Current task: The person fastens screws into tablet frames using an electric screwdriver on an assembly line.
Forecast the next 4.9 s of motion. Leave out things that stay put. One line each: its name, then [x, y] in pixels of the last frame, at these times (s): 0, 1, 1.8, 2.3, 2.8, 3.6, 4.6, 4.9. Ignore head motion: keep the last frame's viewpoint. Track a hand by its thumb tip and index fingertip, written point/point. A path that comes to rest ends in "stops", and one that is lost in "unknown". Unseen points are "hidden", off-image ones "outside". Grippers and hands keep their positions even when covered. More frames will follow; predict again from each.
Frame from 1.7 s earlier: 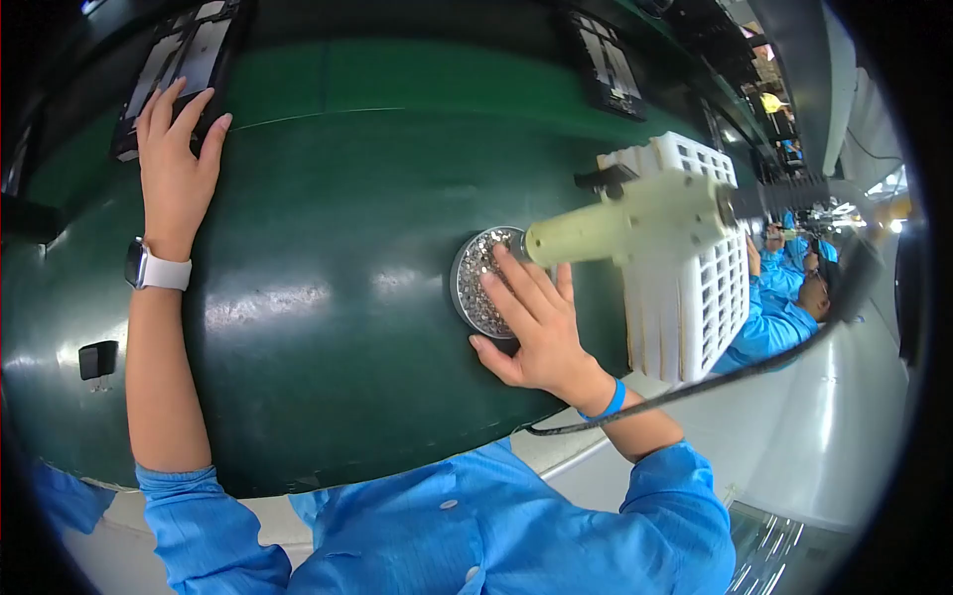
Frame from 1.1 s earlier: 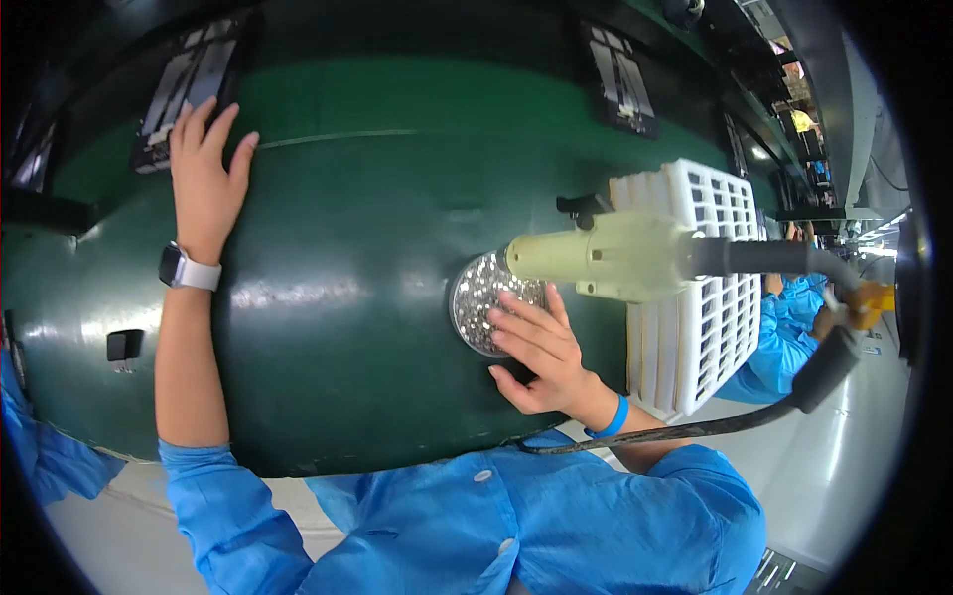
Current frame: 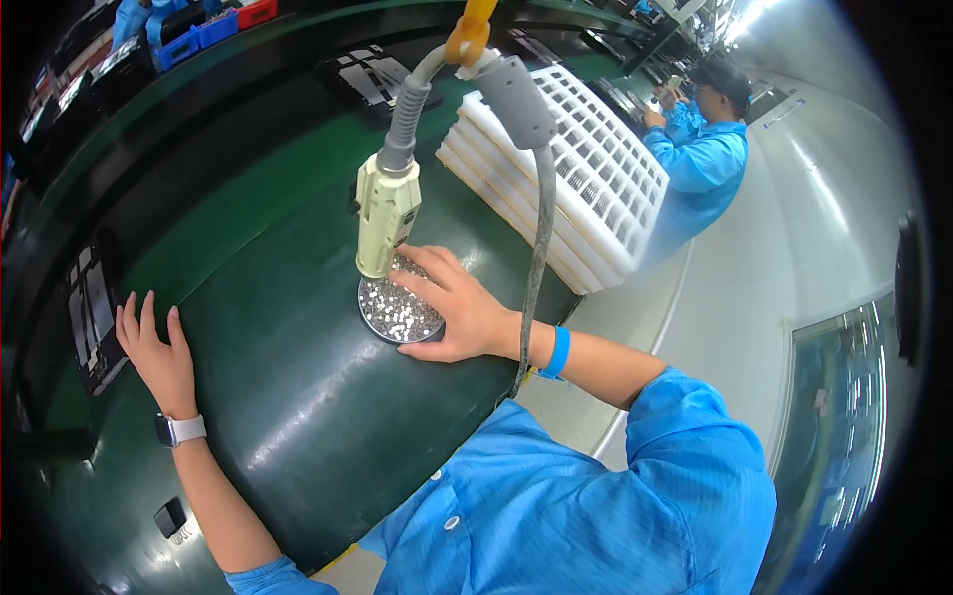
round metal screw tray: [402, 300] [402, 301] [410, 290] [410, 286] [428, 271] [427, 283] [430, 296] [432, 305]
left hand: [166, 311]/[147, 292] [164, 310]/[144, 295] [171, 310]/[153, 298] [175, 313]/[158, 300] [177, 309]/[162, 299] [179, 310]/[167, 302] stops
right hand: [413, 344]/[394, 275] [414, 348]/[392, 293] [423, 367]/[391, 333] [414, 353]/[384, 313] [433, 317]/[420, 235] [472, 362]/[436, 304] [455, 337]/[426, 250] [461, 324]/[439, 278]

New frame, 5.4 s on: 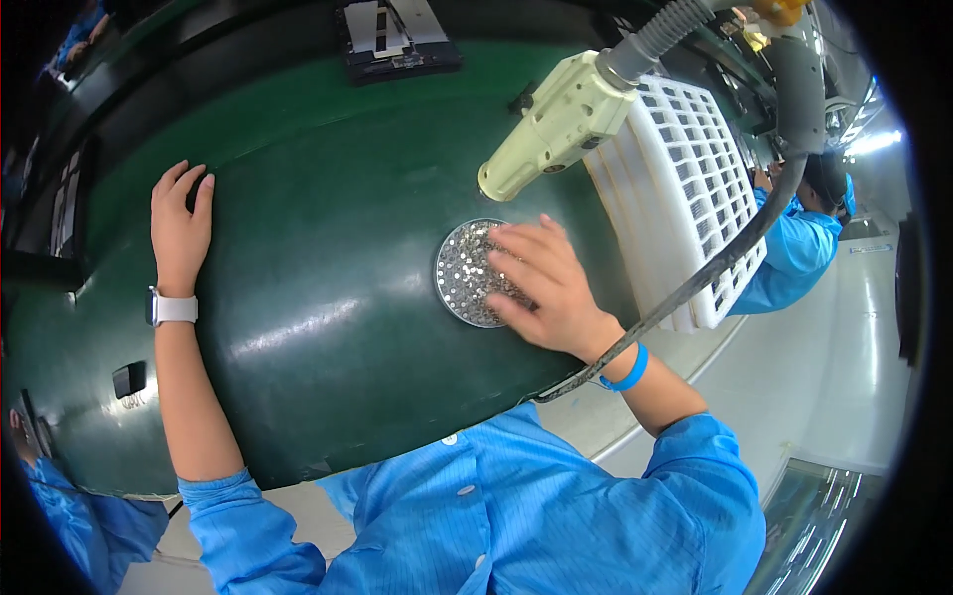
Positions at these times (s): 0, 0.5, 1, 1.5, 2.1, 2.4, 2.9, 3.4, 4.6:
pale green electric screwdriver: [558, 125] [558, 125] [558, 125] [558, 125] [558, 125] [558, 125] [620, 126] [590, 153] [552, 165]
round metal screw tray: [485, 272] [480, 273] [505, 255] [526, 269] [502, 222] [508, 215] [489, 219] stops
black tablet frame with silver panels: [392, 33] [392, 33] [349, 36] [352, 30] [366, 207] [397, 256] [383, 259] [378, 249] [395, 254]
left hand: [206, 179]/[198, 167] [295, 140]/[280, 102] [337, 94]/[322, 64] [306, 51]/[292, 42] [270, 299]/[249, 258] [339, 368]/[299, 319] [343, 362]/[318, 332] [335, 359]/[316, 332] [120, 373]/[108, 353]
right hand: [494, 298]/[492, 263] [481, 341]/[477, 264] [503, 306]/[525, 205] [520, 330]/[559, 224] [516, 273]/[509, 176] [504, 240]/[520, 119] [526, 173]/[519, 101] [529, 155]/[508, 130] [498, 184]/[511, 139]

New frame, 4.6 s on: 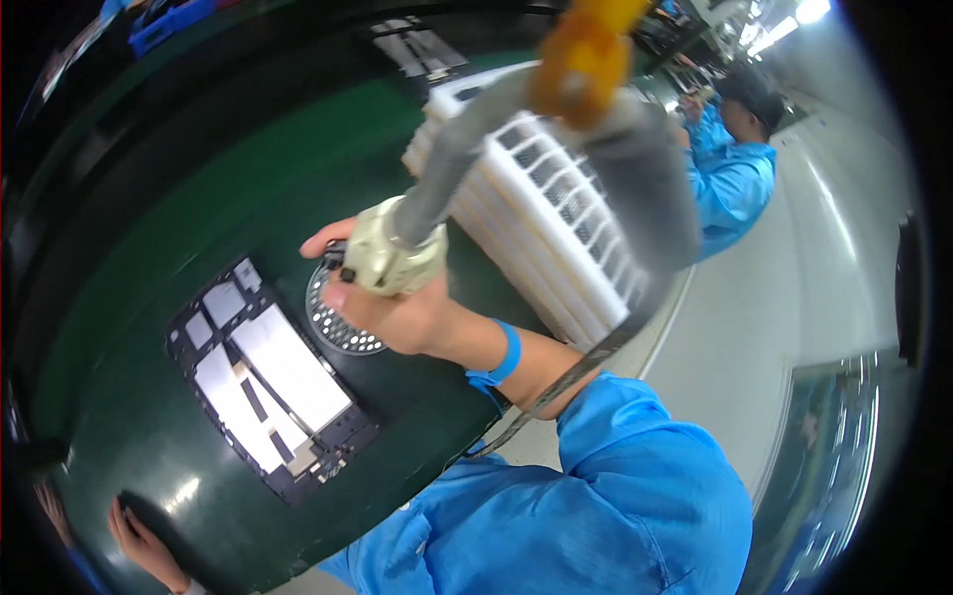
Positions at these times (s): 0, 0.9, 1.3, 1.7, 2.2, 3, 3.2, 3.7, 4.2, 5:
pale green electric screwdriver: [384, 248] [444, 235] [446, 242] [449, 236] [357, 241] [321, 277] [317, 284] [411, 198] [390, 198] [326, 305]
black tablet frame with silver panels: [268, 381] [268, 381] [284, 377] [283, 375] [324, 469] stops
left hand: [125, 504]/[110, 489] [257, 270]/[248, 265] [279, 248]/[263, 243] [274, 247]/[256, 245] [306, 330]/[300, 329] stops
right hand: [337, 288]/[332, 241] [365, 278]/[378, 221] [364, 284]/[372, 238] [364, 281]/[372, 232] [283, 286]/[274, 253] [274, 302]/[266, 283] [273, 309]/[264, 290] [343, 217]/[324, 194] [337, 217]/[333, 207] [288, 328]/[268, 304]

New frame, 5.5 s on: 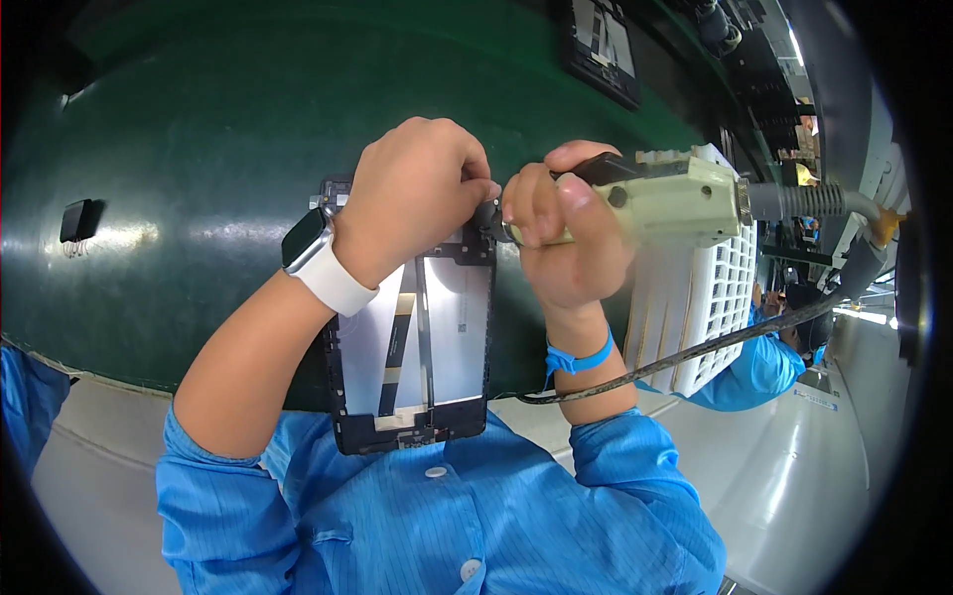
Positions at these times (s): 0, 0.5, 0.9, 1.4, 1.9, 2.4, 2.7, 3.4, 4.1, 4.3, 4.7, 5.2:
pale green electric screwdriver: [652, 202] [635, 196] [715, 249] [679, 241] [679, 270] [699, 245] [682, 228] [676, 219] [701, 254] [697, 255] [699, 252] [717, 210]
black tablet frame with silver panels: [408, 315] [424, 345] [410, 304] outside outside stops
black tablet frame with silver panels: [603, 45] [603, 45] [603, 45] [603, 45] [603, 45] [541, 16] [433, 138] [414, 187] [414, 187] [396, 189] [393, 191] [408, 294]
stack of small black wired parts: [79, 220] [79, 220] [79, 220] [79, 220] [79, 220] [79, 220] [79, 220] [121, 207] [255, 160] stops
left hand: [480, 186]/[475, 184] [474, 190]/[472, 187] [445, 439]/[465, 407] [307, 10]/outside [485, 59]/[498, 1] [468, 14]/outside [311, 244]/[307, 191] [121, 202]/[122, 164] [460, 100]/[460, 79] [484, 90]/[476, 75] [480, 86]/[469, 77] [479, 171]/[477, 162]
right hand: [558, 187]/[557, 158] [524, 188]/[533, 152] [677, 216]/[670, 174] [625, 211]/[640, 183] [624, 233]/[649, 204] [643, 215]/[652, 192] [628, 197]/[629, 176] [616, 191]/[622, 175] [657, 226]/[652, 186] [638, 224]/[653, 189] [646, 221]/[649, 183] [642, 171]/[644, 140]

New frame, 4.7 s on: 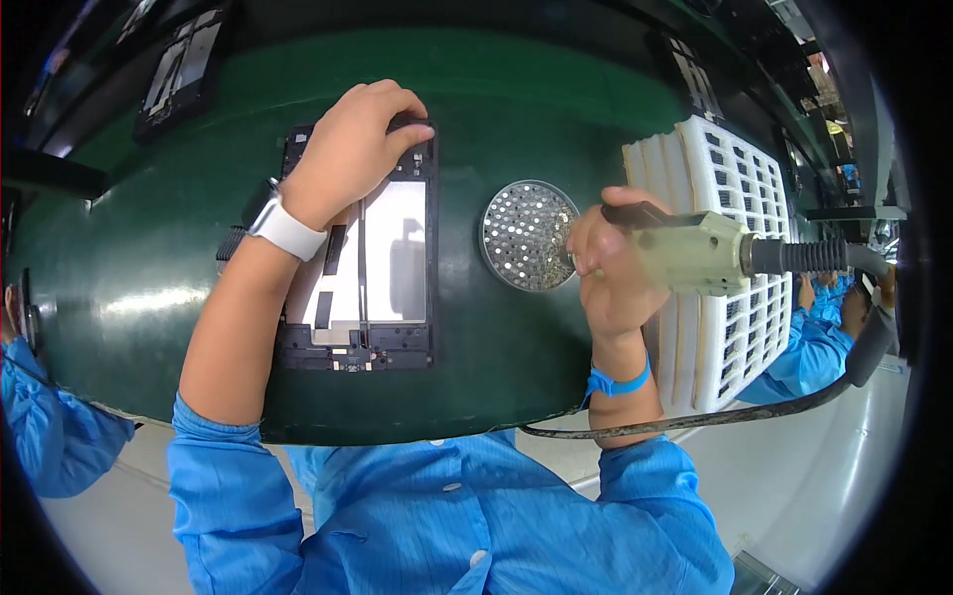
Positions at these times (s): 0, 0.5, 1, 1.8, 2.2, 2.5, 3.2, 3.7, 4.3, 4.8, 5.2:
pale green electric screwdriver: [682, 254] [672, 205] [571, 162] [649, 201] [635, 195] [635, 199] [558, 203] [550, 228] [658, 269] [565, 260] [609, 248]
black tablet frame with silver panels: [360, 250] [391, 341] [394, 353] [392, 354] [391, 353] [392, 354] [397, 352] [396, 357] [374, 275] [324, 8] [295, 32]
black tablet frame with silver panels: [692, 79] [692, 79] [692, 79] [692, 79] [692, 79] [692, 79] [692, 79] [692, 79] [692, 79] [692, 79] [657, 44]
left hand: [423, 127]/[414, 120] [436, 214]/[433, 205] [434, 224]/[432, 218] [431, 222]/[432, 220] [427, 221]/[427, 215] [429, 221]/[430, 219] [431, 219]/[433, 215] [421, 231]/[427, 224] [405, 402]/[421, 370] [366, 62]/[363, 38] [607, 105]/[600, 59]
right hand: [607, 233]/[609, 185] [564, 183]/[561, 144] [472, 155]/[466, 136] [570, 176]/[566, 151] [552, 177]/[551, 162] [558, 178]/[555, 161] [465, 199]/[445, 164] [428, 230]/[427, 199] [554, 257]/[574, 215] [515, 270]/[530, 222] [550, 252]/[574, 210]

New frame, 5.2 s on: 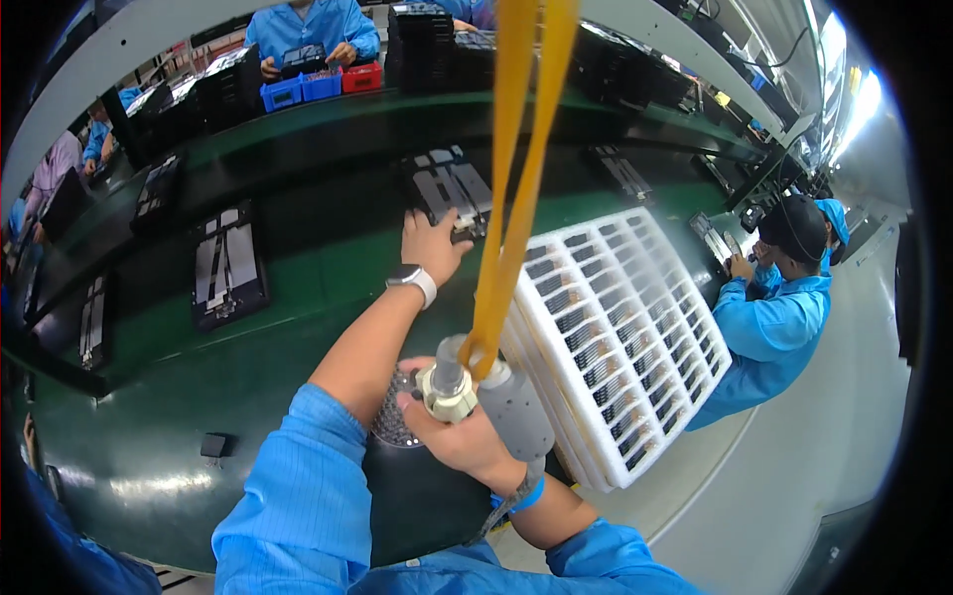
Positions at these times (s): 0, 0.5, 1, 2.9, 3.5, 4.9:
pale green electric screwdriver: [447, 390] [509, 350] [446, 340] [438, 352] [381, 363] [413, 352]
black tablet frame with silver panels: [451, 190] [298, 304] [307, 443] [287, 489] [288, 501] [288, 502]
left hand: [468, 248]/[449, 210] [304, 266]/[300, 241] [290, 518]/[263, 484] [347, 390]/[341, 385] [347, 411]/[347, 411] [348, 411]/[344, 407]
right hand: [398, 409]/[405, 374] [430, 365]/[442, 338] [391, 355]/[390, 336] [372, 361]/[368, 336] [335, 379]/[327, 361] [366, 365]/[362, 350]

